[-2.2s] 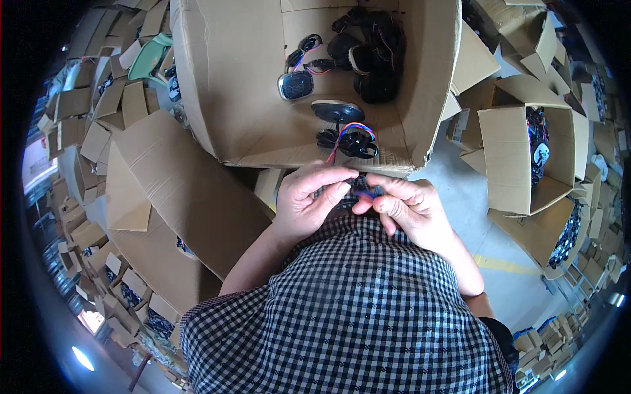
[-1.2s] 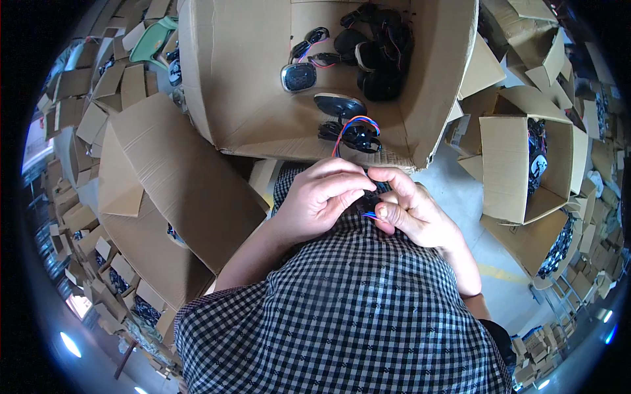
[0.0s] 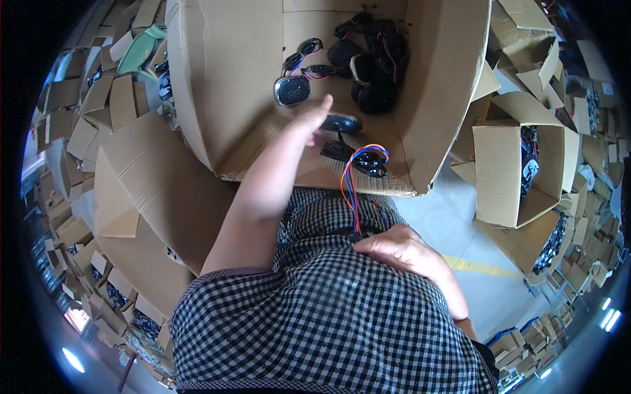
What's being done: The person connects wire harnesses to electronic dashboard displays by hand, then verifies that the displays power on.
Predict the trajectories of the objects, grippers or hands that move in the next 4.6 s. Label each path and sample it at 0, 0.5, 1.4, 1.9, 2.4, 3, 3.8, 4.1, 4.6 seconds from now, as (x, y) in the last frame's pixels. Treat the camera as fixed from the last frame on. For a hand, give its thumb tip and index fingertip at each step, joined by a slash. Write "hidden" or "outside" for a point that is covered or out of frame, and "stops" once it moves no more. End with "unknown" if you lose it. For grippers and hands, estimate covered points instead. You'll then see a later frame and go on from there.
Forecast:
dashboard display with bundled cable: (338, 123) (321, 77) (108, 124) hidden hidden hidden hidden hidden hidden
dashboard display with bundled cable: (344, 53) (344, 53) (344, 53) (344, 53) (344, 53) (313, 49) (346, 150) (339, 151) (337, 154)
red and blue wire harness with connectors: (359, 239) (380, 225) (390, 143) (378, 148) (382, 172) (384, 166) (409, 224) (408, 233) (402, 232)
left hand: (330, 101)/(320, 115) (315, 105)/(310, 91) (100, 143)/(93, 135) (156, 14)/(149, 10) (314, 84)/(318, 89) (324, 55)/(332, 60) (360, 221)/(363, 216) (370, 230)/(370, 229) (370, 233)/(370, 234)
right hand: (367, 259)/(356, 248) (390, 226)/(381, 217) (402, 136)/(402, 121) (392, 146)/(390, 137) (394, 168)/(393, 163) (395, 173)/(390, 165) (397, 231)/(400, 225) (395, 242)/(397, 237) (388, 242)/(392, 239)

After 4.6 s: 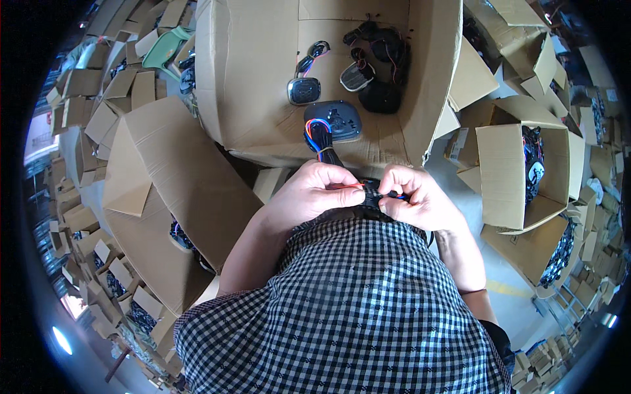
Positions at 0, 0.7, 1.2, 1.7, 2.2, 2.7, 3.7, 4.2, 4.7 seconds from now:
dashboard display with bundled cable: (333, 120) (329, 124) (326, 123) (316, 120) (317, 119) (317, 118) (324, 113) (344, 138) (296, 92)
red and blue wire harness with connectors: (394, 196) (383, 185) (376, 185) (374, 183) (367, 187) (365, 191) (339, 210) (353, 216) (352, 193)
left hand: (361, 194)/(362, 198) (353, 188)/(355, 193) (352, 190)/(352, 195) (341, 165)/(352, 153) (339, 171)/(341, 188) (339, 178)/(339, 196) (304, 127)/(321, 125) (347, 151)/(335, 143) (265, 101)/(311, 100)
right hand: (381, 207)/(384, 202) (373, 195)/(376, 190) (361, 192)/(364, 189) (380, 166)/(371, 145) (368, 169)/(368, 159) (360, 181)/(361, 174) (349, 216)/(336, 205) (363, 223)/(348, 216) (358, 200)/(346, 195)

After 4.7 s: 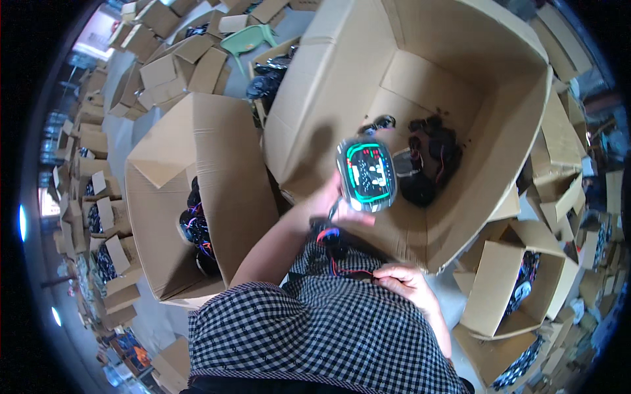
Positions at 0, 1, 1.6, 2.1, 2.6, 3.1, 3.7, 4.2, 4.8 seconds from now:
dashboard display with bundled cable: (367, 174) (326, 234) (238, 21) hidden hidden hidden hidden hidden hidden
dashboard display with bundled cable: (355, 154) (355, 154) (355, 154) (355, 154) (378, 159) (408, 217) (389, 218) (404, 226) (402, 225)
red and blue wire harness with connectors: (378, 277) (445, 235) (426, 240) (425, 239) (389, 249) (419, 243) (442, 261) (433, 274) (417, 282)
left hand: (340, 172)/(373, 184) (313, 233)/(327, 229) (259, 33)/(253, 27) (377, 132)/(377, 120) (377, 149)/(379, 148) (394, 228)/(413, 204) (407, 244)/(417, 236) (417, 269)/(415, 276) (409, 282)/(399, 289)
right hand: (380, 284)/(373, 277) (471, 212)/(470, 208) (461, 211)/(457, 206) (441, 229)/(437, 229) (396, 252)/(404, 235) (428, 247)/(430, 235) (444, 267)/(447, 254) (436, 276)/(437, 275) (415, 284)/(417, 282)

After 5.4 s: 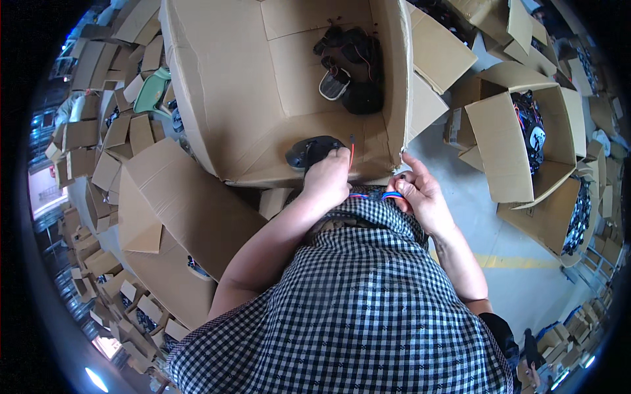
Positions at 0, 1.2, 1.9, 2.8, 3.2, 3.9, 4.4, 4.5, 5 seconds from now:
dashboard display with bundled cable: (314, 154) (325, 142) (327, 142) (335, 151) (309, 123) (184, 157) hidden hidden hidden
red and blue wire harness with connectors: (391, 195) (387, 191) (391, 191) (359, 214) (349, 213) (386, 161) (369, 155) (366, 158) (373, 183)
left hand: (347, 185)/(343, 160) (357, 168)/(363, 158) (362, 171)/(364, 162) (339, 168)/(333, 146) (288, 152)/(305, 142) (156, 156)/(166, 151) (251, 32)/(251, 20) (308, 44)/(311, 40) (357, 47)/(356, 46)
right hand: (400, 180)/(395, 163) (375, 161)/(369, 153) (382, 159)/(377, 153) (355, 208)/(348, 211) (368, 229)/(352, 211) (392, 150)/(383, 128) (377, 155)/(372, 149) (372, 158)/(370, 152) (378, 187)/(376, 178)

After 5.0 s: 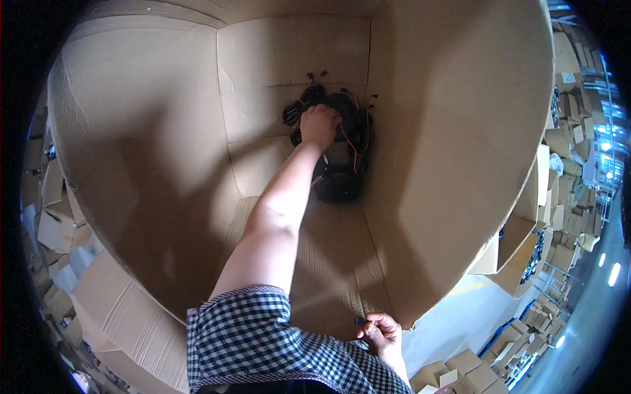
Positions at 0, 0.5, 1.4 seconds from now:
silver-rimmed dashboard display with cable: (336, 155) (302, 243) (314, 306)
red and blue wire harness with connectors: (364, 323) (368, 340) (365, 381)
left hand: (335, 116)/(334, 113) (327, 315)/(333, 303) (356, 378)/(356, 371)
right hand: (369, 328)/(366, 317) (375, 344)/(374, 329) (369, 380)/(369, 381)

